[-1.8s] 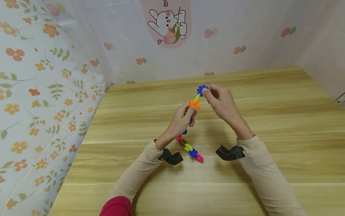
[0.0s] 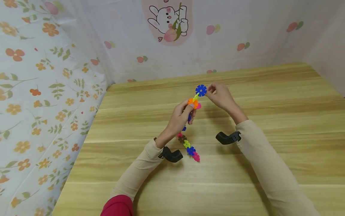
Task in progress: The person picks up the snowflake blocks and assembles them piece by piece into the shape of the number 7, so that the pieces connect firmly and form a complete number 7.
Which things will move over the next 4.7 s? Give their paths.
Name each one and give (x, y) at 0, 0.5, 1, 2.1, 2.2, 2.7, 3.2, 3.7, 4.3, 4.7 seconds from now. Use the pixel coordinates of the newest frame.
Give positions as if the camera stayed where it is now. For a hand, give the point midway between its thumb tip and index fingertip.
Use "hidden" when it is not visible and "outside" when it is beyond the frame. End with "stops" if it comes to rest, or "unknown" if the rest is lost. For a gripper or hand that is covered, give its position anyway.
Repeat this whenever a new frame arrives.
multicolored snowflake block chain: (190, 118) (189, 118) (190, 118) (190, 118) (189, 118) (190, 118) (189, 118) (190, 119) (189, 119) (194, 126)
pink snowflake block: (199, 106) (199, 104) (201, 105) (215, 86) (215, 87) (212, 89) (211, 90) (210, 91) (216, 101) (223, 123)
left hand: (197, 107) (196, 106) (196, 107) (198, 109) (197, 109) (197, 110) (197, 109) (199, 110) (201, 113) (205, 126)
right hand: (208, 92) (199, 105) (202, 105) (219, 84) (218, 85) (215, 89) (214, 89) (213, 90) (220, 102) (227, 124)

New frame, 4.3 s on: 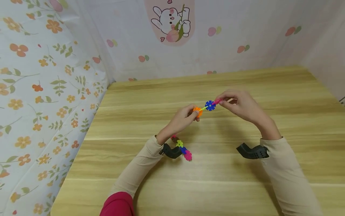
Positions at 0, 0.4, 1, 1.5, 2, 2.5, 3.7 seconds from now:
multicolored snowflake block chain: (190, 119) (194, 126) (192, 130) (202, 132) (219, 131) (222, 127) (221, 119)
pink snowflake block: (218, 101) (223, 123) (224, 133) (236, 142) (248, 155) (236, 156) (232, 145)
left hand: (201, 114) (205, 127) (186, 127) (178, 133) (197, 120) (205, 110) (208, 101)
right hand: (220, 103) (227, 125) (229, 137) (241, 146) (253, 161) (240, 162) (237, 152)

